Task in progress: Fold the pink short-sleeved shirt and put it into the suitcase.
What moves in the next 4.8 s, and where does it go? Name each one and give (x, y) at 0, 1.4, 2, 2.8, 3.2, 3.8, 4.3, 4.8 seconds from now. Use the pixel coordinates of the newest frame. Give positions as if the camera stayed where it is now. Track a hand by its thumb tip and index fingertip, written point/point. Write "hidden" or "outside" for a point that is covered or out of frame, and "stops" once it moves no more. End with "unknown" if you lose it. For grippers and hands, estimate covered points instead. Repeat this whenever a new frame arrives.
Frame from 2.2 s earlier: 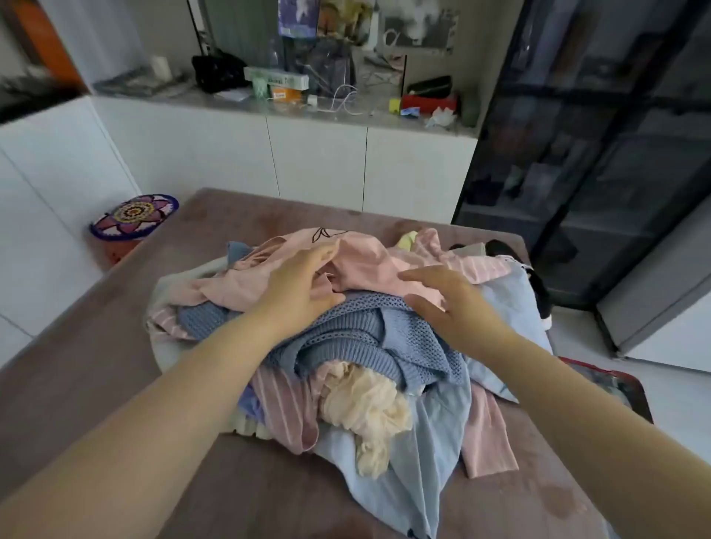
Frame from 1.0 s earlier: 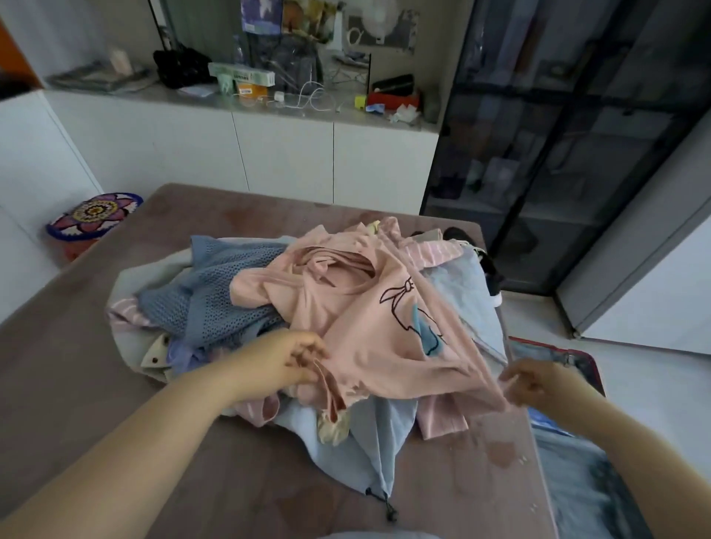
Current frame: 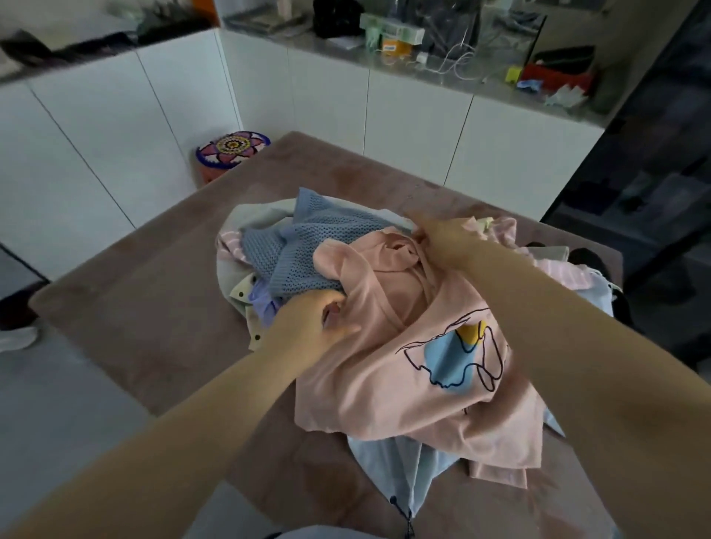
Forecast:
pink short-sleeved printed shirt: (417, 350) (491, 398) (485, 395) (509, 356) (500, 360) (502, 390) (530, 394) (484, 376)
left hand: (356, 323)/(349, 302) (426, 231)/(421, 220) (414, 280)/(399, 253) (457, 310)/(450, 298) (401, 359)/(407, 359) (445, 322)/(448, 330) (465, 351)/(462, 349) (362, 270)/(349, 237)
right hand: (421, 237)/(406, 213) (581, 417)/(579, 401) (618, 353)/(618, 362) (574, 415)/(581, 406) (596, 460)/(606, 482) (574, 474)/(584, 450) (472, 399)/(481, 409) (420, 408)/(428, 413)

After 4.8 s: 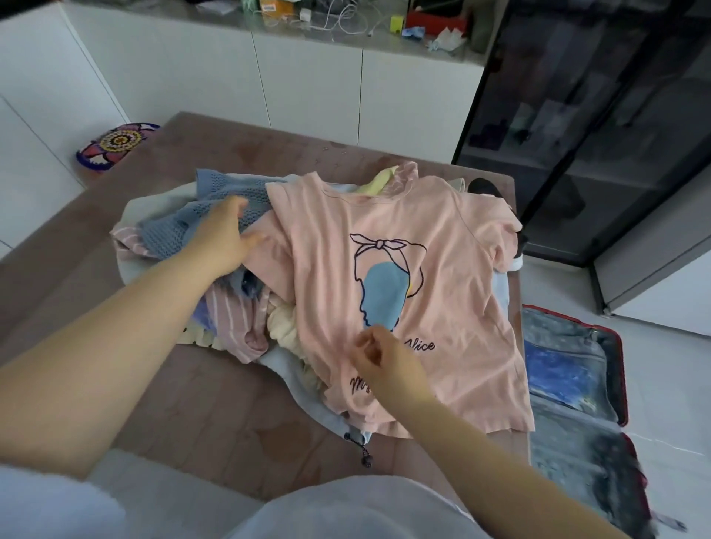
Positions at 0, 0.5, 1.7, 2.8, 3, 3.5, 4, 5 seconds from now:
pink short-sleeved printed shirt: (394, 302) (380, 294) (391, 299) (401, 306) (397, 305) (391, 288) (391, 289) (389, 305)
left hand: (268, 234)/(249, 205) (234, 192)/(230, 191) (311, 190)/(314, 181) (329, 199)/(317, 166) (301, 203)/(263, 182) (273, 156)/(278, 148) (305, 224)/(287, 194) (310, 400)/(303, 375)
right hand: (347, 347)/(356, 350) (219, 282)/(264, 218) (413, 256)/(429, 243) (450, 274)/(433, 250) (451, 236)/(452, 240) (451, 169)/(448, 161) (427, 272)/(425, 255) (381, 399)/(368, 391)

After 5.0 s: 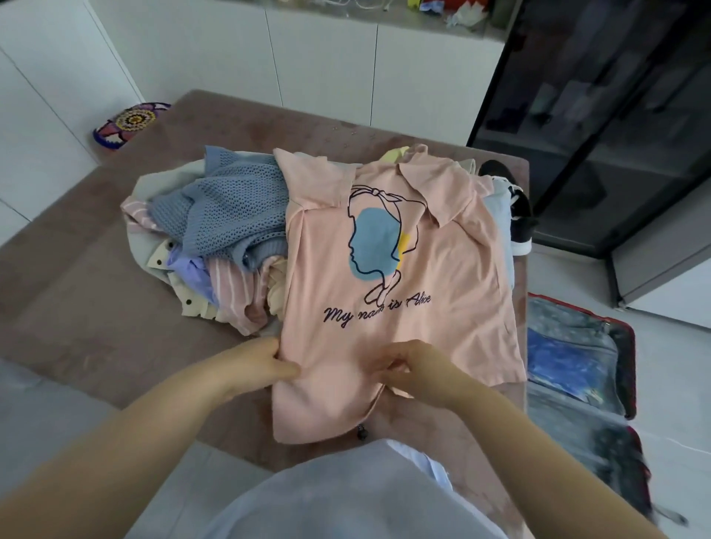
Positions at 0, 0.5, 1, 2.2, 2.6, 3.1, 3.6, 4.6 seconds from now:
pink short-sleeved printed shirt: (389, 283) (386, 277) (383, 280) (397, 293) (394, 322) (398, 326) (405, 309) (435, 306)
left hand: (306, 371)/(302, 348) (290, 149)/(284, 155) (299, 154)/(275, 153) (276, 304)/(291, 284) (285, 429)/(322, 373) (316, 256)/(318, 255) (312, 240)/(306, 238) (405, 227)/(404, 229)
right hand: (377, 374)/(364, 366) (458, 212)/(458, 205) (438, 159)/(439, 152) (523, 300)/(521, 275) (500, 400)/(490, 379) (487, 266)/(488, 253) (524, 234)/(539, 230) (368, 360)/(366, 353)

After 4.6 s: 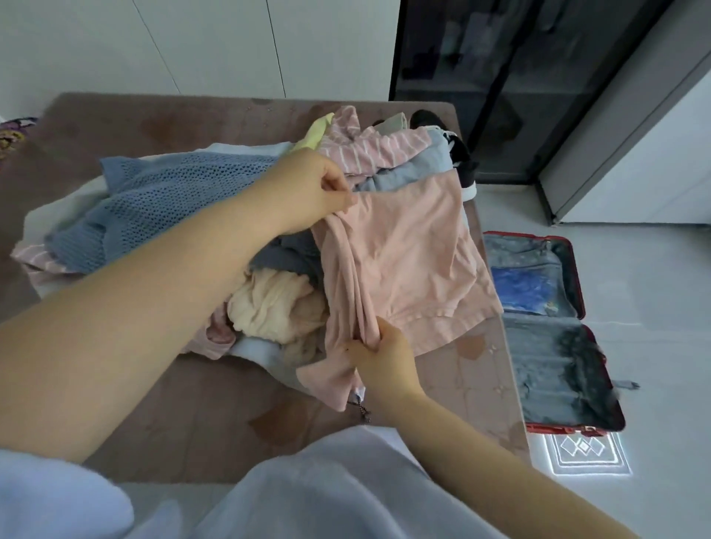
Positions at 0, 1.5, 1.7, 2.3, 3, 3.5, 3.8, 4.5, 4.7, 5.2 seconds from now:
pink short-sleeved printed shirt: (405, 272) (414, 256) (414, 253) (416, 242) (409, 266) (436, 265) (436, 280) (428, 318) (425, 321) (428, 326)
left hand: (356, 200)/(356, 202) (378, 180)/(350, 184) (373, 181)/(348, 175) (376, 178)/(349, 179) (401, 219)/(396, 191) (407, 212)/(390, 193) (400, 225)/(408, 218) (397, 281)/(400, 254) (404, 283)/(394, 274) (403, 274)/(397, 273)
right hand: (354, 345)/(350, 339) (476, 289)/(486, 297) (471, 286)/(479, 276) (424, 331)/(426, 338) (405, 218)/(400, 147) (471, 227)/(472, 209) (490, 239)/(474, 221) (454, 284)/(445, 265) (449, 283)/(448, 290) (469, 324)/(463, 304)

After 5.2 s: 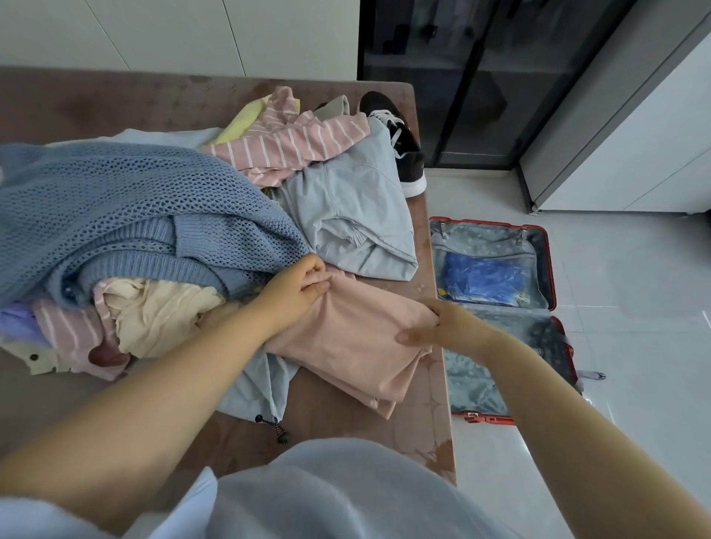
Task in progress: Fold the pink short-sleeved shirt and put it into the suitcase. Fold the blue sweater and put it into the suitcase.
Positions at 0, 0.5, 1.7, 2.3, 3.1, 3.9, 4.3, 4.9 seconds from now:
pink short-sleeved printed shirt: (355, 339) (363, 344) (551, 354) (468, 338) stops
left hand: (329, 283)/(321, 282) (326, 327)/(297, 327) (522, 355)/(508, 340) (449, 342)/(443, 327) (547, 324)/(526, 301) (343, 355)/(320, 315) (155, 259)/(132, 216) (27, 146)/(26, 140)
right hand: (396, 339)/(396, 315) (392, 347)/(419, 315) (594, 347)/(590, 339) (487, 337)/(489, 330) (566, 337)/(554, 309) (397, 358)/(388, 323) (299, 297)/(289, 282) (262, 208)/(265, 212)

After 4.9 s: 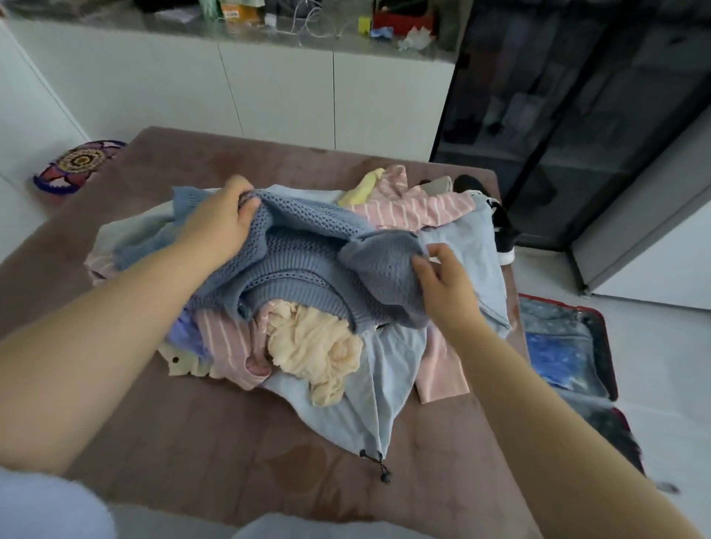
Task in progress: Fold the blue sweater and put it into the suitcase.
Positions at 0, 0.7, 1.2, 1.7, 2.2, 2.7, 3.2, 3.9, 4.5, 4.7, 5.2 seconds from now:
blue knit sweater: (306, 256) (423, 292) (366, 256) (342, 262) (368, 342) (368, 361) (379, 325) (384, 309) (378, 315) (395, 313) (398, 312)
left hand: (254, 194)/(247, 189) (464, 180)/(471, 165) (292, 262)/(300, 248) (257, 303)/(274, 262) (304, 388)/(320, 378) (332, 310)/(341, 295) (332, 200)/(338, 193) (256, 313)/(244, 293) (271, 265)/(253, 269) (341, 256)/(339, 275) (308, 353)/(278, 346)
right hand: (412, 259)/(413, 262) (575, 344)/(580, 356) (345, 339)/(360, 295) (453, 302)/(448, 293) (460, 462)/(458, 458) (465, 344)/(456, 307) (527, 210)/(525, 211) (369, 372)/(358, 338) (274, 344)/(275, 319) (306, 322)/(337, 304) (391, 342)/(399, 308)

